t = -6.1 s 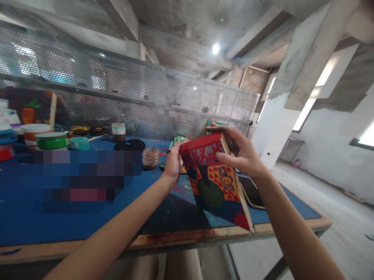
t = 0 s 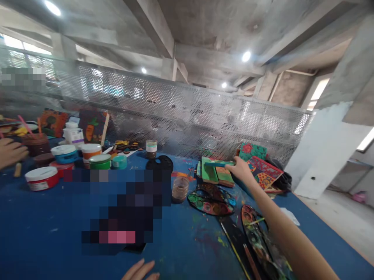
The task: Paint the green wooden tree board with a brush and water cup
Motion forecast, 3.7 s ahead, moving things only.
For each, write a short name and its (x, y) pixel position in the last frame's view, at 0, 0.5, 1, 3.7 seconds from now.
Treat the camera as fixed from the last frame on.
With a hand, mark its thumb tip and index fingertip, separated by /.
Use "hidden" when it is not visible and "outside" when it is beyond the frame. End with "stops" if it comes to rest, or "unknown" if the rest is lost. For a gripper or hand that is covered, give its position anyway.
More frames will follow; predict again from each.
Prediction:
green wooden tree board with blue star: (216, 165) (221, 187) (211, 279) (183, 255)
thin yellow paintbrush: (234, 249) (234, 249) (234, 249) (184, 174)
right hand: (226, 165)/(230, 162) (251, 177)/(245, 163) (221, 211)/(212, 208) (180, 172)/(186, 181)

